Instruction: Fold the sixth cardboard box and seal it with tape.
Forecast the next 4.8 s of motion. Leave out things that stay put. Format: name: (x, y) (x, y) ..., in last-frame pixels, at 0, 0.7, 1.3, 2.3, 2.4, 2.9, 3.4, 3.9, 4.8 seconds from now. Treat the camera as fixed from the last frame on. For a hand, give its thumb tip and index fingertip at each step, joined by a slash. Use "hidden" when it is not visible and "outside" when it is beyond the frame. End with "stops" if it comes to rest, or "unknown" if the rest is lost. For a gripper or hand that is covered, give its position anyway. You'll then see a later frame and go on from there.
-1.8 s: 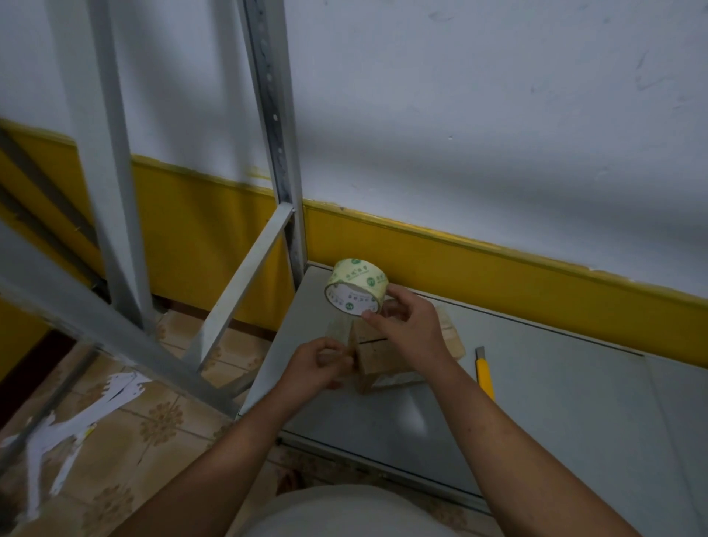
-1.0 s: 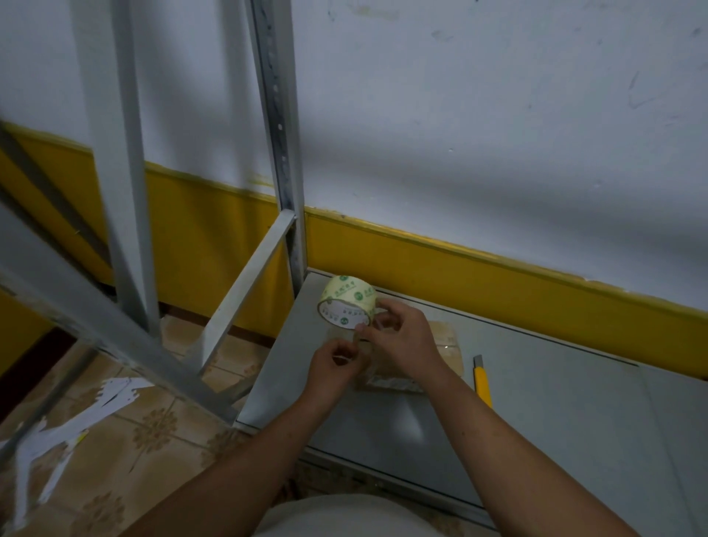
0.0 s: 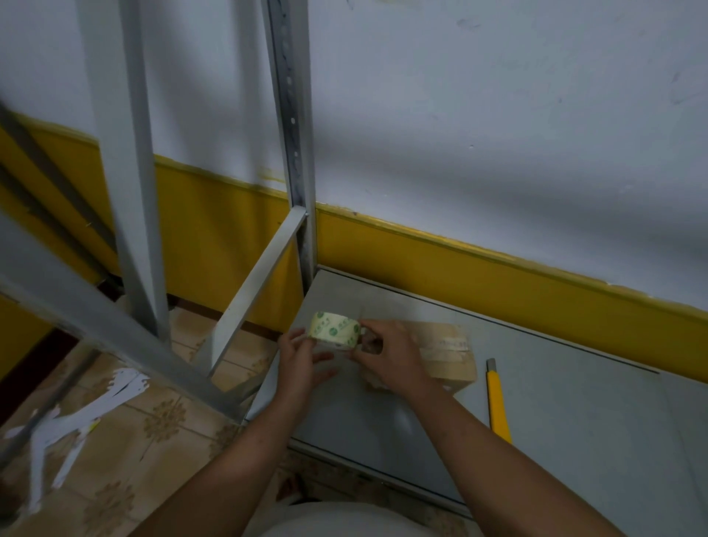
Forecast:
small brown cardboard box: (423, 354) (423, 353) (422, 355) (419, 353) (419, 353) (420, 352) (421, 352) (437, 333) (445, 334)
roll of clear tape with green print: (334, 330) (328, 334) (324, 340) (330, 348) (330, 348) (333, 351) (314, 361) (355, 375) (378, 411)
left hand: (313, 337)/(308, 329) (331, 328)/(318, 313) (326, 333)/(315, 323) (331, 342)/(321, 334) (331, 342)/(320, 335) (338, 342)/(317, 336) (334, 359)/(305, 348) (374, 377)/(345, 390) (403, 389)/(405, 326)
right hand: (345, 354)/(354, 321) (343, 355)/(356, 320) (380, 343)/(368, 325) (383, 381)/(404, 331) (383, 381)/(404, 331) (403, 377)/(410, 339) (409, 376)/(413, 340) (443, 357)/(433, 322) (488, 370)/(508, 341)

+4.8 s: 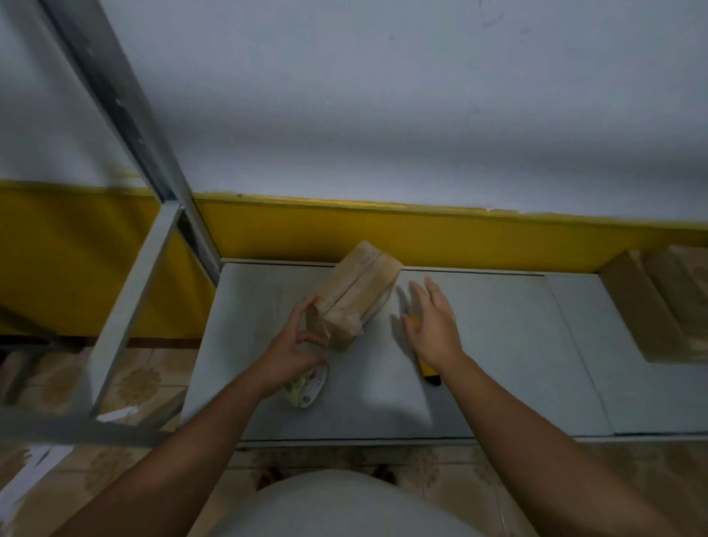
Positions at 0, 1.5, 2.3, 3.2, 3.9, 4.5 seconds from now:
roll of clear tape with green print: (306, 385) (287, 383) (284, 383) hidden (257, 366) (257, 369)
yellow utility knife: (425, 357) (296, 349) (354, 385) (390, 394) stops
left hand: (327, 357)/(315, 297) (313, 351)/(315, 296) (314, 356)/(315, 296) (301, 352)/(293, 292) (283, 394)/(295, 372) (298, 393)/(316, 367)
right hand: (403, 314)/(415, 284) (349, 356)/(361, 380) (396, 394)/(400, 399) (325, 330)/(326, 310) stops

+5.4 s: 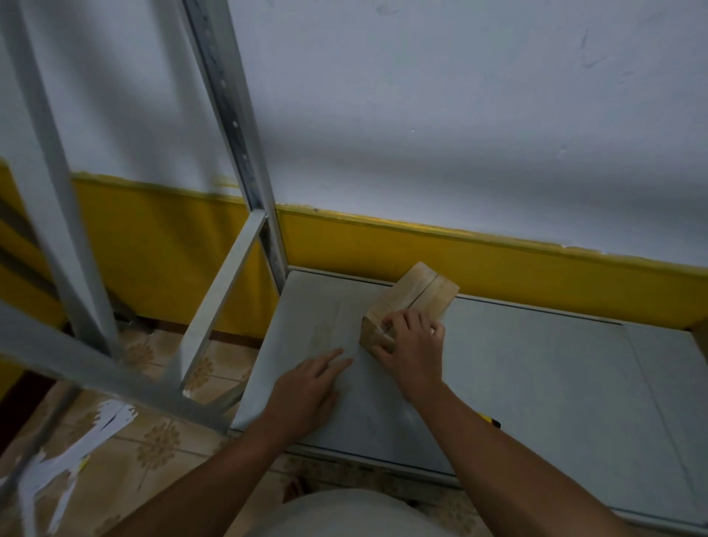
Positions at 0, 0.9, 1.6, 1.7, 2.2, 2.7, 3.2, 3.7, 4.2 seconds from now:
roll of clear tape with green print: hidden hidden (321, 380) (315, 377) (338, 347) (368, 365) (368, 371) (349, 353) (339, 340)
left hand: (335, 389)/(350, 358) (389, 351)/(393, 326) (344, 403)/(327, 382) (334, 399)/(324, 391) (347, 372)/(348, 368) (376, 377)/(372, 379) (391, 361)/(356, 380) (382, 342)/(341, 348) (382, 326)/(339, 330)
right hand: (378, 347)/(389, 328) (411, 354)/(412, 329) (394, 362)/(399, 356) (382, 372)/(384, 372) (356, 364)/(359, 331) (393, 351)/(389, 354) (430, 361)/(426, 364) (446, 346)/(443, 349) (448, 336)/(447, 337)

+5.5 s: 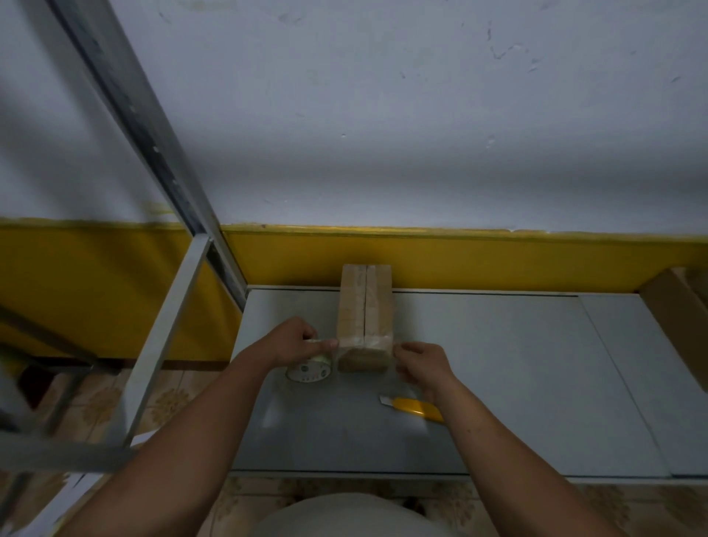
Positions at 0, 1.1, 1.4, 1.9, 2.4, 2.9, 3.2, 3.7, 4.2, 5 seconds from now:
small brown cardboard box: (365, 314) (364, 313) (370, 311) (372, 313) (373, 312) (373, 312) (374, 312) (374, 311) (380, 313) (379, 314)
roll of clear tape with green print: (309, 363) (362, 384) (360, 379) (354, 379) (350, 379) (350, 376) (350, 375) (355, 372) (358, 370) (342, 375)
yellow utility knife: (416, 407) (416, 407) (416, 407) (418, 413) (404, 382) (380, 366) (371, 359) (367, 356) (369, 364) (408, 413)
left hand: (340, 341)/(303, 349) (372, 363)/(359, 350) (371, 357)/(361, 315) (364, 356)/(362, 317) (369, 355)/(364, 315) (371, 353)/(367, 309) (363, 352)/(365, 310) (363, 358)/(366, 312) (358, 358)/(366, 315) (353, 361)/(363, 313)
right hand: (392, 348)/(397, 353) (394, 324)/(404, 322) (398, 326)/(409, 325) (431, 439)/(435, 418) (421, 395)/(418, 405) (396, 376)/(403, 395) (389, 367)/(399, 390) (386, 366)/(395, 382) (388, 377)/(393, 390) (430, 437)/(427, 411)

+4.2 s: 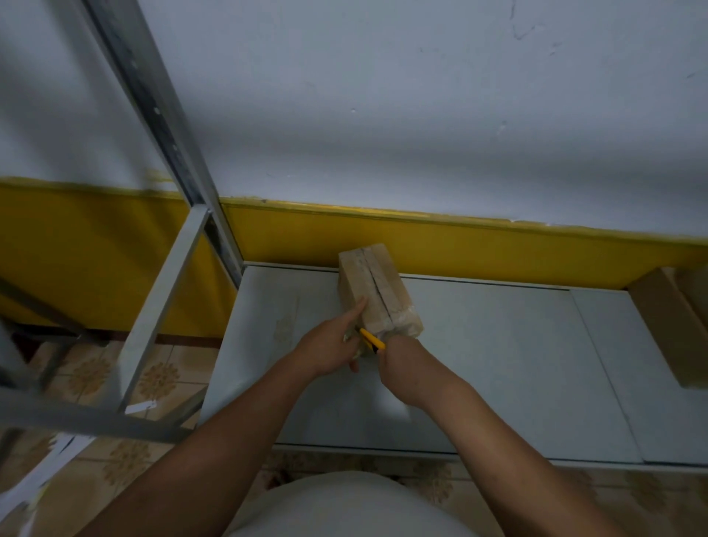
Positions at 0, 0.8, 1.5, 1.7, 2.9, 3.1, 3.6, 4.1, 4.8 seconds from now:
small brown cardboard box: (378, 295) (378, 295) (373, 295) (374, 294) (370, 297) (370, 297) (372, 295) (367, 295) (370, 307)
roll of clear tape with green print: (354, 349) (339, 353) (300, 330) (285, 348) stops
yellow utility knife: (372, 339) (402, 392) (419, 392) stops
left hand: (354, 338)/(364, 296) (348, 340)/(362, 294) (327, 343)/(333, 291) (316, 369)/(316, 309) (362, 340)/(354, 322) (362, 341)/(354, 327) (351, 327)/(349, 333) (330, 336)/(328, 344) (330, 352)/(328, 357)
right hand: (384, 357)/(388, 369) (419, 417)/(418, 392) (392, 323)/(389, 312) (392, 323)/(389, 311) (391, 334)/(388, 311) (386, 340)/(389, 315) (389, 328)/(397, 338) (394, 337)/(392, 340) (388, 361)/(383, 344)

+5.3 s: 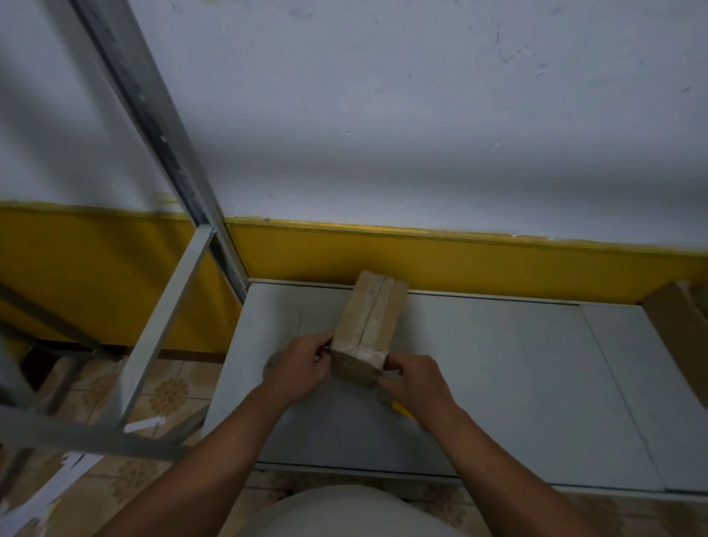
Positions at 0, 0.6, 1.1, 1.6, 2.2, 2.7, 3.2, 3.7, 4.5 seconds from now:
small brown cardboard box: (370, 326) (370, 318) (377, 315) (389, 334) (371, 300) (366, 295) stops
roll of clear tape with green print: (275, 369) (275, 369) (275, 369) (275, 369) (275, 369) (291, 360) (301, 370) (289, 354) (304, 346)
left hand: (324, 351)/(344, 333) (351, 351)/(344, 336) (368, 334)/(326, 303) (363, 320)/(353, 271) (369, 328)/(352, 294) (319, 365)/(302, 345) (320, 392)/(317, 393) (321, 374)/(324, 373) (333, 376)/(335, 372)
right hand: (378, 378)/(377, 364) (373, 371)/(377, 373) (357, 384)/(356, 367) (408, 334)/(420, 307) (385, 314)/(384, 298) (401, 335)/(404, 320) (337, 375)/(345, 339) (328, 360)/(325, 346) (338, 350)/(338, 327)

